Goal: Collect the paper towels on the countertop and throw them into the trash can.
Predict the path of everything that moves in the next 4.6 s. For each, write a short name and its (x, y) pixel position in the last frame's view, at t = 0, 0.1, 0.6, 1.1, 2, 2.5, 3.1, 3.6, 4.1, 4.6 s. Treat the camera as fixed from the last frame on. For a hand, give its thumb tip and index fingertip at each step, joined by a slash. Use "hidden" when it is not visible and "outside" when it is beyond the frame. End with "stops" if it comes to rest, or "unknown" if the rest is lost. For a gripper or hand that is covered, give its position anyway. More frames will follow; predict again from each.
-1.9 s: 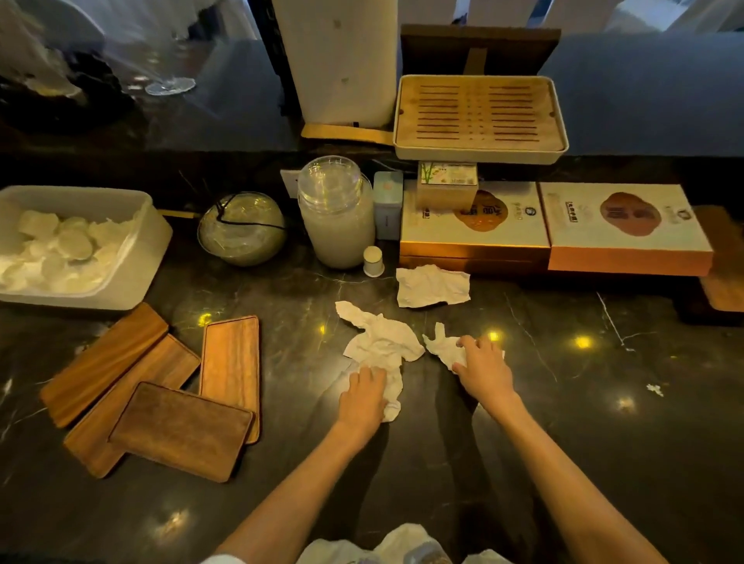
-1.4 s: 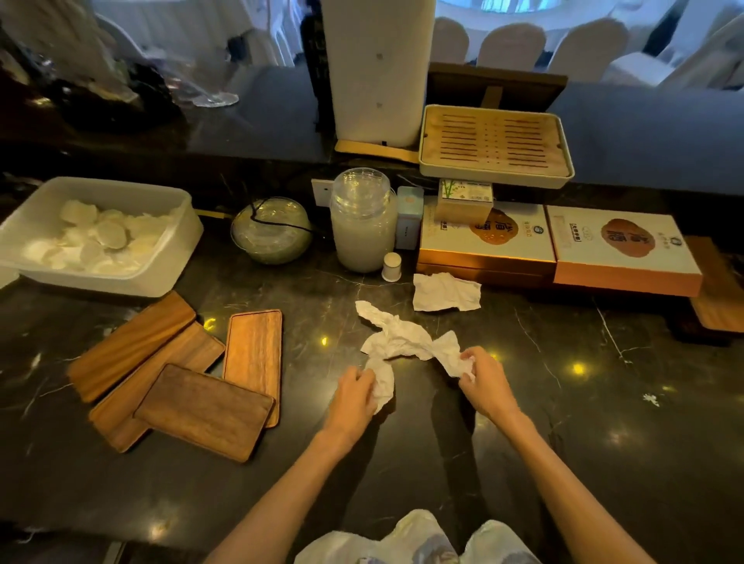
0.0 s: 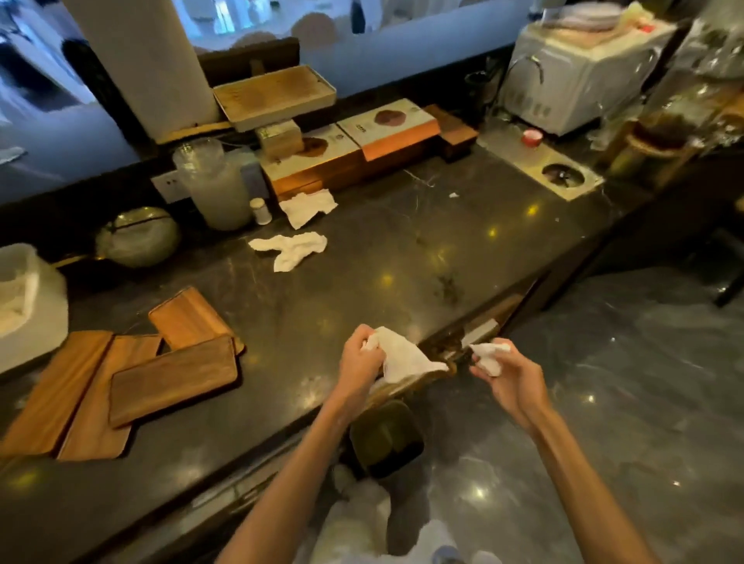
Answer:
crumpled white paper towel: (401, 356) (405, 377) (402, 447) (370, 433) (376, 445) stops
small crumpled white paper towel: (488, 356) (492, 381) (484, 464) (414, 457) hidden hidden hidden hidden hidden hidden
left hand: (383, 357)/(382, 349) (396, 388)/(390, 369) (403, 438)/(408, 432) (387, 436)/(388, 436) (401, 443)/(398, 438) (445, 431)/(445, 417) (322, 334)/(322, 328) (270, 257)/(271, 257) (272, 211)/(267, 216) (306, 241)/(293, 236)
right hand: (492, 355)/(490, 347) (496, 369)/(494, 370) (477, 477)/(479, 447) (413, 459)/(411, 450) (439, 451)/(435, 447) (508, 456)/(503, 447) (409, 317)/(403, 307) (337, 246)/(335, 240) (307, 192)/(309, 186) (309, 211)/(313, 205)

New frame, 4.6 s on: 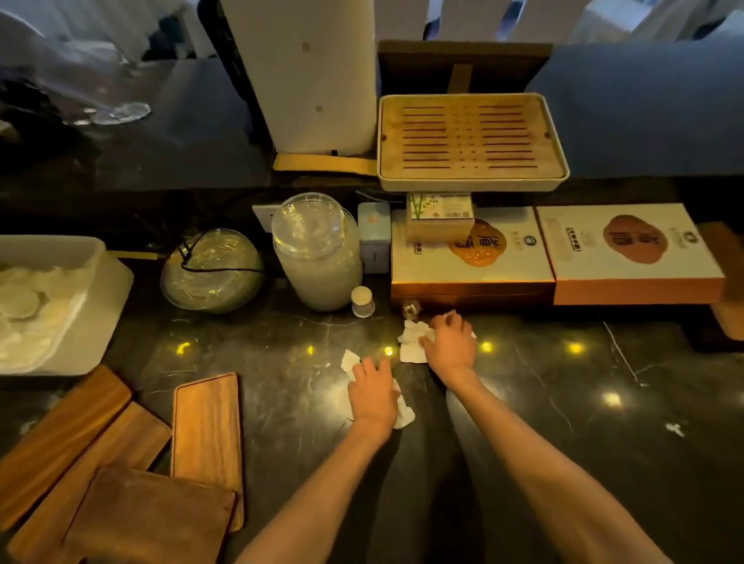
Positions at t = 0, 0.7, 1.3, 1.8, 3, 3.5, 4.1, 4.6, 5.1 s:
long twisted white paper towel: (381, 393) (291, 515) outside outside outside outside outside hidden hidden
squarish white paper towel: (423, 340) (409, 512) outside outside outside outside outside hidden hidden
left hand: (397, 388)/(385, 366) (267, 499)/(274, 481) outside outside outside outside outside outside outside
right hand: (424, 338)/(436, 324) (413, 513)/(401, 488) outside outside outside outside outside outside outside

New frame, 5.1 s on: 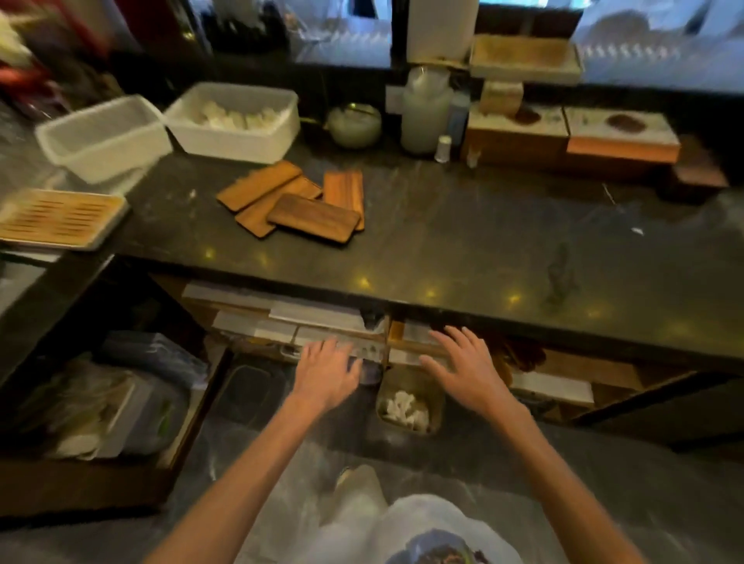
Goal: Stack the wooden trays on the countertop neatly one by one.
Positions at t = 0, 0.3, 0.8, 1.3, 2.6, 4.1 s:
dark brown wooden tray: (314, 217) (314, 217) (314, 217) (314, 217) (474, 267) (477, 277)
left hand: (359, 361)/(353, 348) (321, 281)/(315, 269) (274, 195)/(273, 204) (272, 202)/(272, 205) (434, 256)/(430, 248) (402, 215)/(404, 212)
right hand: (424, 355)/(431, 328) (389, 277)/(394, 257) (338, 197)/(349, 195) (342, 219)/(349, 215) (526, 274)/(529, 260) (464, 232)/(459, 232)

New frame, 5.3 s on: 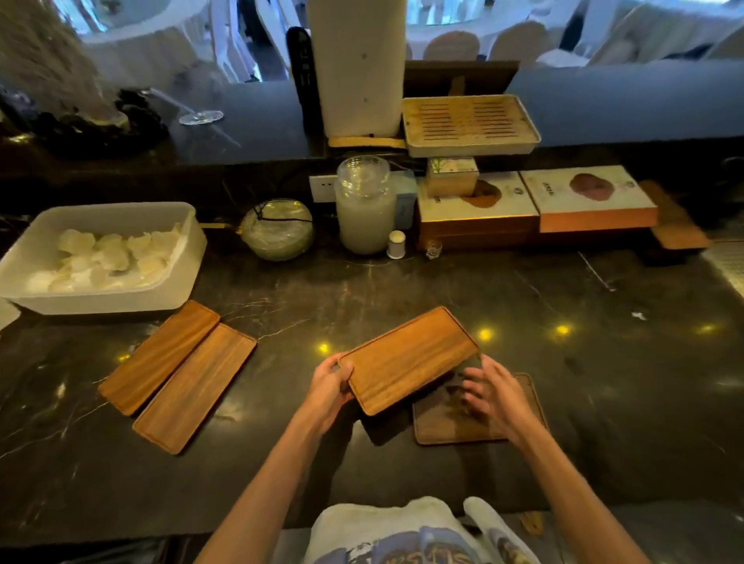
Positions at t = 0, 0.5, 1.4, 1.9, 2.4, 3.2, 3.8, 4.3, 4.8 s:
orange-brown wooden tray: (408, 359) (474, 397) (452, 400) (454, 401) (470, 407) hidden hidden (517, 400) (517, 400)
light brown wooden tray: (195, 387) (195, 387) (195, 387) (195, 387) (195, 387) (188, 389) (206, 397) (290, 399) (463, 404)
left hand: (349, 366)/(354, 358) (441, 393)/(432, 387) (432, 418)/(423, 409) (441, 421)/(419, 403) (438, 429)/(435, 398) (129, 436)/(120, 432) (161, 443)/(148, 430) (224, 427)/(219, 399) (399, 415)/(392, 385)
right hand: (483, 363)/(479, 359) (563, 415)/(559, 409) (543, 427)/(537, 404) (541, 424)/(536, 409) (513, 425)/(517, 406) (216, 360)/(218, 342) (247, 362)/(253, 343) (350, 381)/(354, 370) (531, 404)/(525, 387)

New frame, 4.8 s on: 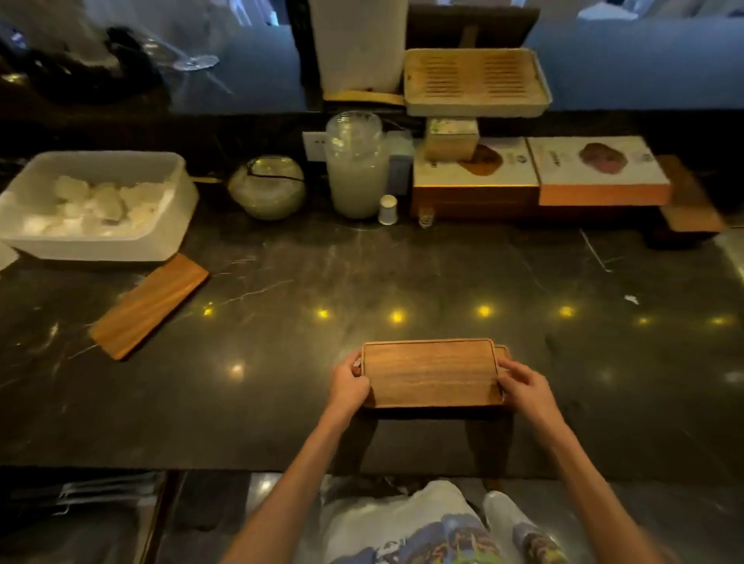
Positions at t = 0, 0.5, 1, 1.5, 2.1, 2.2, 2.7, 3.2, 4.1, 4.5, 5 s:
orange-brown wooden tray: (503, 370) (503, 370) (433, 409) (442, 354) hidden hidden hidden hidden hidden hidden hidden
light brown wooden tray: (431, 373) (451, 374) (448, 375) (458, 371) (452, 365) (449, 368) (449, 369) (471, 378) stops
wavy-grained wooden tray: (149, 306) (149, 306) (149, 306) (149, 306) (149, 306) (149, 306) (149, 306) (149, 306) (162, 314) (250, 319) (399, 350)
left hand: (367, 378)/(364, 349) (402, 372)/(399, 350) (401, 368)/(389, 360) (405, 368)/(394, 348) (395, 360)/(389, 354) (392, 363)/(387, 355) (395, 367)/(390, 360) (184, 352)/(194, 347) (105, 347)/(106, 341) (184, 330)/(180, 322) (336, 335)/(334, 326)
right hand: (499, 378)/(496, 362) (516, 380)/(506, 360) (506, 369)/(503, 361) (521, 379)/(530, 357) (508, 369)/(516, 353) (507, 372)/(513, 355) (499, 370)/(520, 354) (293, 328)/(298, 316) (188, 283)/(203, 272) (298, 307)/(305, 296) (464, 354)/(469, 347)

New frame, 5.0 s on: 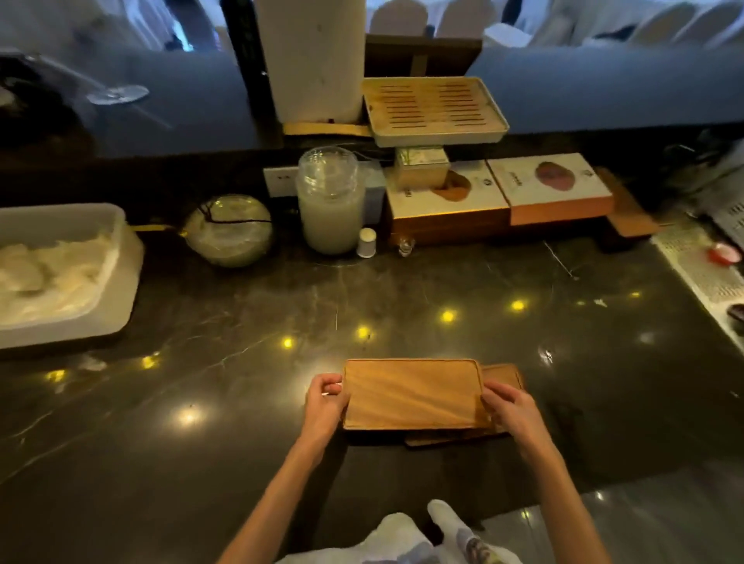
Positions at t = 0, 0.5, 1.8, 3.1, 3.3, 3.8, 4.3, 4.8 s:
dark brown wooden tray: hidden hidden (469, 365) (481, 396) (481, 401) (480, 399) (473, 405) (471, 402)
orange-brown wooden tray: hidden hidden (470, 370) (482, 405) (482, 410) (481, 408) (475, 416) (472, 411)
light brown wooden tray: (494, 401) (494, 401) (464, 377) (475, 414) (475, 417) (474, 416) (468, 423) (466, 419)
wavy-grained wooden tray: (414, 394) (461, 397) (470, 404) (479, 422) (480, 425) (478, 423) (472, 431) (469, 427)
left hand: (347, 392)/(342, 382) (394, 410)/(394, 401) (428, 407)/(405, 383) (454, 429)/(450, 398) (453, 435)/(433, 399) (447, 435)/(426, 397) (433, 440)/(420, 411) (423, 438)/(410, 406)
right hand: (484, 391)/(484, 381) (523, 378)/(515, 368) (521, 403)/(525, 372) (513, 422)/(506, 384) (519, 429)/(522, 368) (519, 426)/(519, 379) (515, 426)/(512, 395) (516, 425)/(512, 394)

